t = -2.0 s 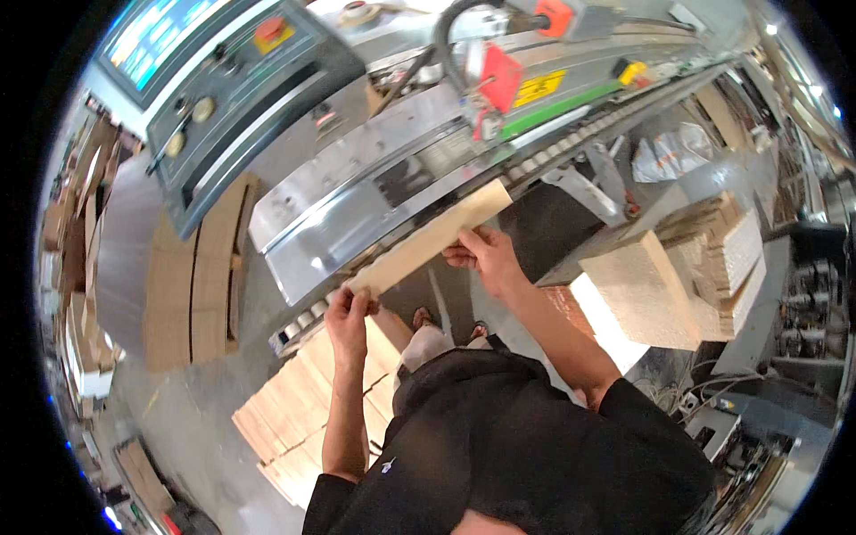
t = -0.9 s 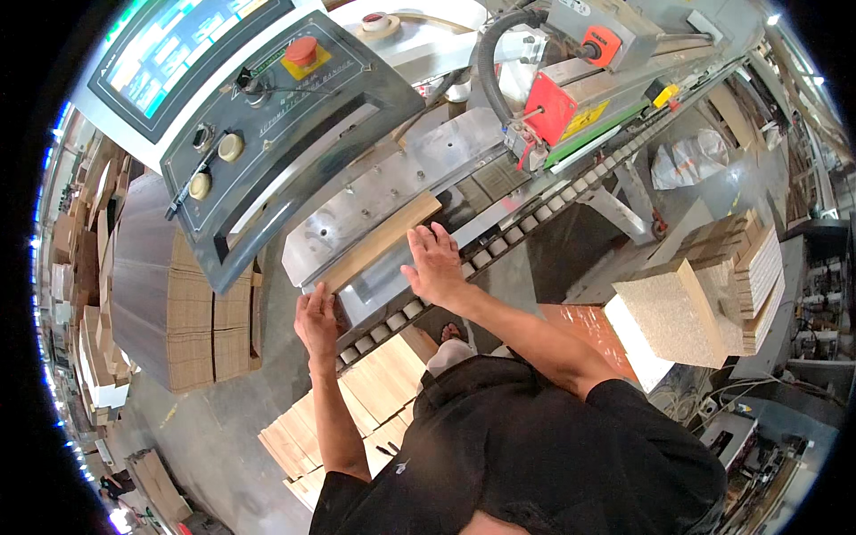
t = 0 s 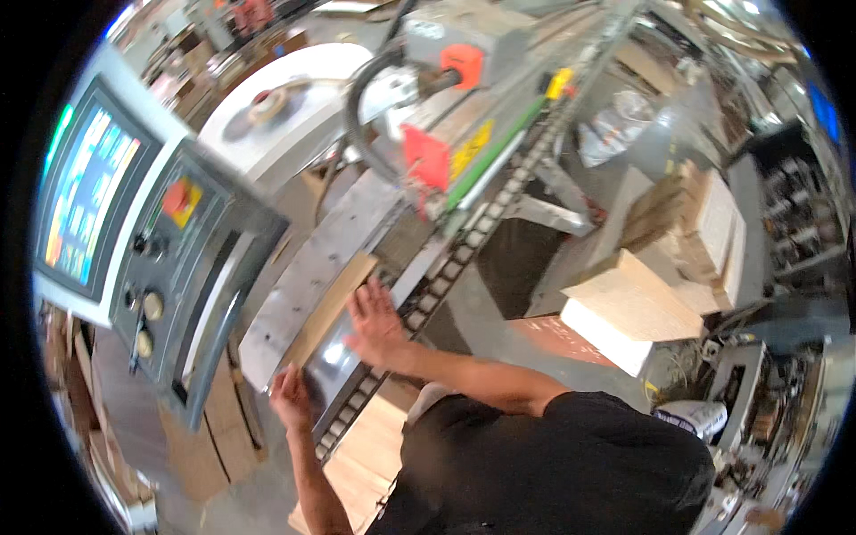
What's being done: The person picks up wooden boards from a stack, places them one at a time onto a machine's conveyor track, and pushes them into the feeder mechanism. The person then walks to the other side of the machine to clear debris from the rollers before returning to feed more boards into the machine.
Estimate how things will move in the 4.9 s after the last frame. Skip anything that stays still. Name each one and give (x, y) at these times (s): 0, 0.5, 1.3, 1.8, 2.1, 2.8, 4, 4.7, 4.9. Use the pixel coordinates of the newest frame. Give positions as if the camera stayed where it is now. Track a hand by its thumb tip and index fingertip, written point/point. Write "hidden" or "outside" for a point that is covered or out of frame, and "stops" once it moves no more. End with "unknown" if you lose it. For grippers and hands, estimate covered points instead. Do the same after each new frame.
narrow light wooden board: (328, 312) (356, 273) (399, 221) hidden hidden hidden hidden hidden hidden
narrow light wooden board: hidden hidden hidden (743, 265) (743, 265) (725, 322) (317, 346) (313, 333) (312, 332)
left hand: (296, 372)/(295, 365) (325, 341)/(319, 330) (380, 262)/(376, 256) (420, 250)/(405, 243) (463, 309)/(456, 302) (613, 372)/(625, 344) (292, 396)/(287, 395) (284, 393)/(276, 380) (281, 391)/(275, 379)
right hand: (347, 337)/(355, 291) (367, 297)/(386, 255) (383, 318)/(394, 278) (698, 307)/(708, 301) (730, 297)/(716, 301) (664, 352)/(671, 319) (352, 301)/(354, 311) (341, 355)/(341, 310) (337, 360)/(339, 313)

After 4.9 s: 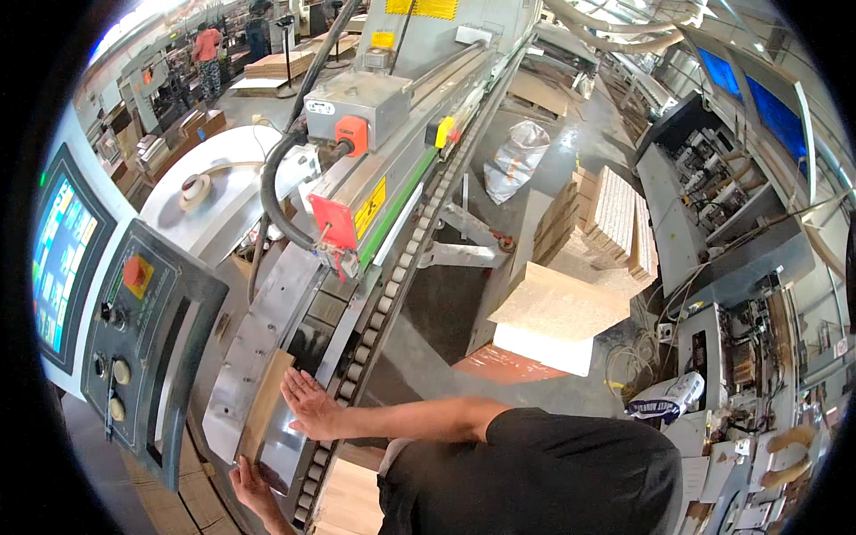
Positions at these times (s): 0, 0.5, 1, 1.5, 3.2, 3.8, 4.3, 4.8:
narrow light wooden board: (263, 405) (270, 395) (293, 345) (315, 297) hidden hidden hidden hidden
narrow light wooden board: hidden hidden hidden hidden (637, 294) (381, 376) (281, 421) (262, 409)
left hand: (250, 469)/(241, 458) (257, 461)/(246, 450) (269, 419)/(262, 410) (301, 348)/(294, 341) (547, 361)/(545, 333) (344, 443)/(334, 437) (274, 477)/(271, 472) (256, 470)/(242, 462)
right hand: (292, 428)/(284, 383) (297, 414)/(291, 369) (302, 369)/(310, 325) (317, 354)/(323, 316) (573, 349)/(575, 320) (400, 355)/(395, 363) (299, 398)/(307, 409) (286, 398)/(289, 394)

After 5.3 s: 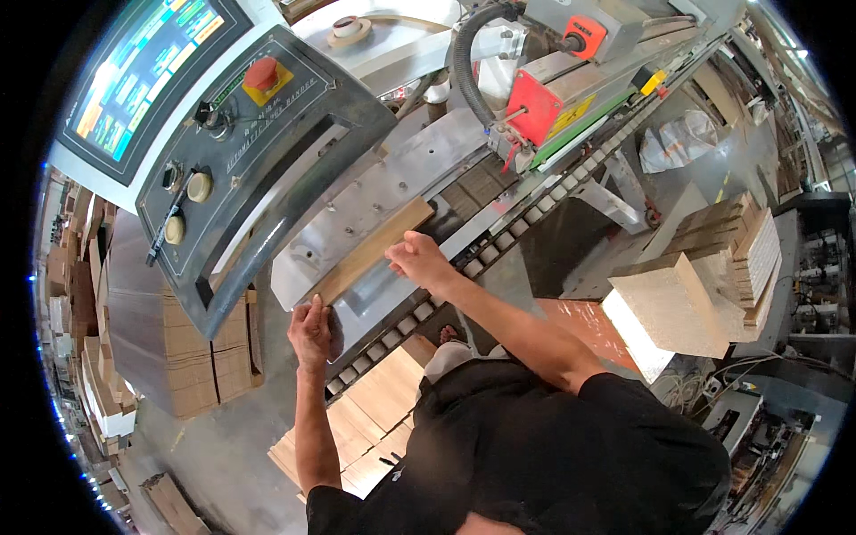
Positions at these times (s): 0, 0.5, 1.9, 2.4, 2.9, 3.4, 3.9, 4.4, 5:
narrow light wooden board: (366, 253) (406, 219) hidden hidden hidden hidden hidden hidden hidden
narrow light wooden board: (769, 294) (769, 294) (769, 294) (769, 294) (769, 293) (755, 336) (625, 345) (382, 277) (358, 260)
left hand: (327, 309)/(322, 295) (360, 281)/(356, 268) (617, 285)/(617, 277) (721, 328)/(744, 311) (735, 320)/(741, 312) (744, 354)/(748, 348) (551, 380)/(536, 358) (343, 327)/(327, 312) (316, 315)/(312, 305)
right hand: (390, 249)/(399, 254) (425, 221)/(434, 225) (604, 377)/(595, 354) (667, 401)/(658, 384) (688, 391)/(683, 376) (750, 347)/(744, 336) (652, 336)/(639, 330) (407, 255)/(402, 268) (394, 255)/(396, 256)

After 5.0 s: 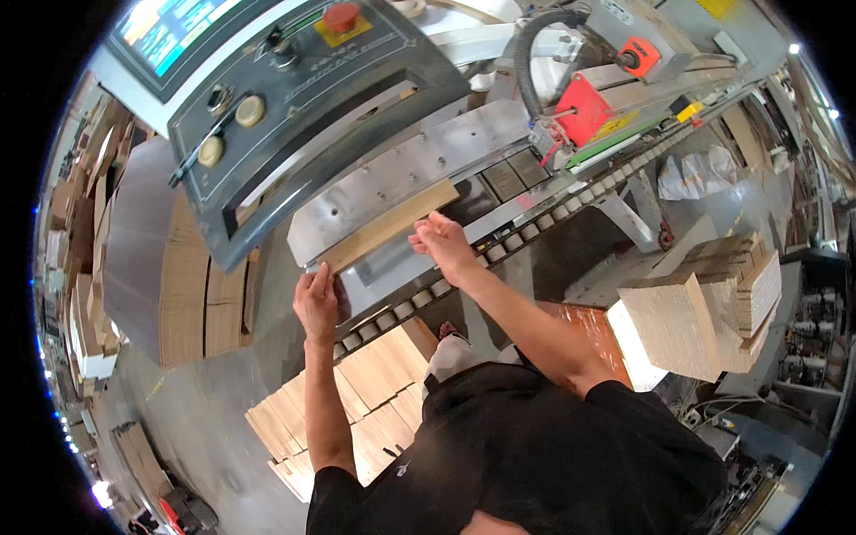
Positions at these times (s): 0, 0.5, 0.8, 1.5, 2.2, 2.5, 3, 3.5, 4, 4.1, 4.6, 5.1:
narrow light wooden board: (385, 225) (437, 194) (476, 174) (520, 156) hidden hidden hidden hidden hidden hidden hidden hidden
narrow light wooden board: (765, 324) (765, 324) (765, 324) (765, 324) (765, 324) (763, 327) (753, 365) (510, 288) (382, 237) (387, 225) (386, 224) (409, 214)
left hand: (329, 276)/(326, 265) (378, 248)/(378, 236) (415, 222)/(416, 212) (481, 182)/(479, 176) (561, 266)/(562, 258) (626, 316)/(632, 310) (674, 361)/(691, 345) (428, 309)/(411, 294) (344, 274)/(323, 272) (348, 262)/(325, 257) (334, 267)/(337, 270) (343, 269)/(345, 258)
right hand: (419, 228)/(421, 230) (460, 199)/(460, 195) (491, 180)/(491, 174) (494, 193)/(491, 188) (748, 354)/(736, 357) (741, 344)/(734, 342) (688, 369)/(694, 346) (564, 269)/(548, 269) (432, 207)/(427, 218) (439, 203)/(436, 211) (431, 222)/(429, 220) (435, 226)/(442, 208)

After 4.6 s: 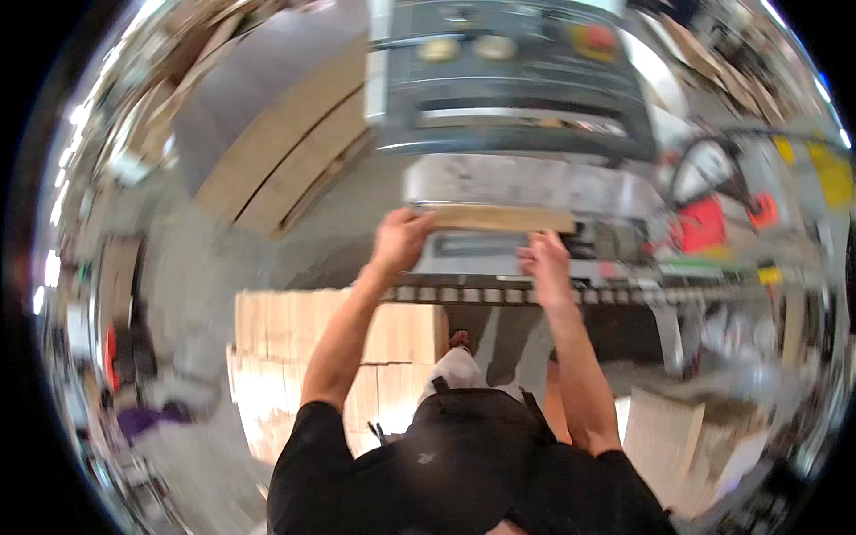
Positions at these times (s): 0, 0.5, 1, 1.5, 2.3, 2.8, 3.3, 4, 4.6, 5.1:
narrow light wooden board: (502, 218) (521, 222) (561, 221) (598, 225) hidden hidden hidden hidden hidden hidden
narrow light wooden board: hidden hidden hidden hidden (747, 472) (736, 468) (732, 497) (705, 364) (693, 339) (690, 359)
left hand: (426, 226)/(426, 230) (433, 233)/(442, 224) (481, 235)/(490, 227) (544, 234)/(552, 229) (610, 297)/(613, 289) (636, 402)/(642, 401) (658, 468)/(666, 464) (607, 290)/(612, 252) (704, 391)/(745, 325) (578, 358)/(601, 318)
right hand: (533, 240)/(530, 238) (536, 246)/(545, 234) (560, 247)/(568, 234) (590, 244)/(593, 231) (702, 476)/(710, 473) (717, 469)/(705, 462) (693, 495)/(699, 487) (626, 427)/(640, 403) (614, 415)/(624, 387) (610, 424)/(621, 397)

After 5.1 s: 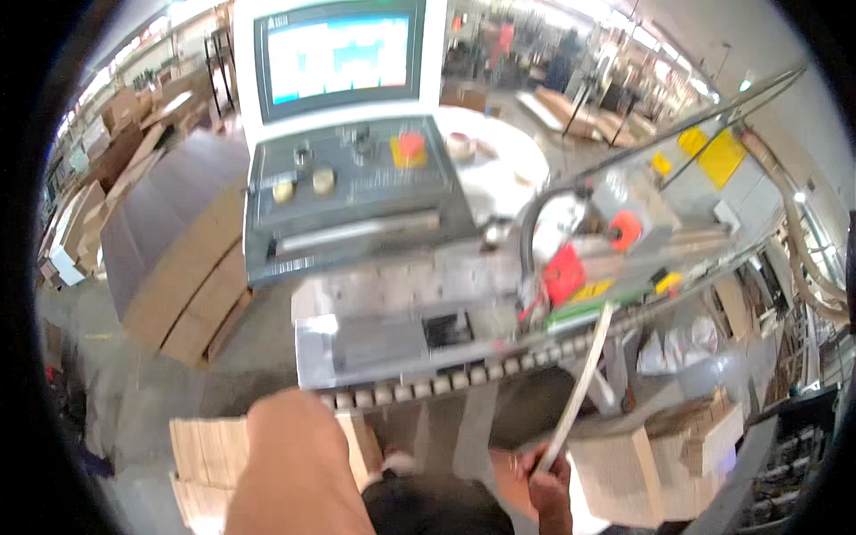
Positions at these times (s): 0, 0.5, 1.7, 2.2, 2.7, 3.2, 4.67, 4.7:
narrow light wooden board: (582, 385) (582, 392) (399, 343) (368, 321) (450, 305) (493, 295) hidden hidden
left hand: (453, 418)/(466, 378) (438, 331)/(464, 311) (376, 369)/(380, 340) (312, 346)/(308, 330) (394, 332)/(393, 318) (470, 310)/(463, 308) (490, 286)/(485, 262) (487, 287)/(482, 263)
right hand: (529, 471)/(532, 444) (531, 475)/(535, 451) (388, 412)/(405, 387) (368, 357)/(401, 327) (440, 324)/(475, 311) (454, 348)/(478, 328) (681, 512)/(677, 506) (677, 513)/(676, 505)

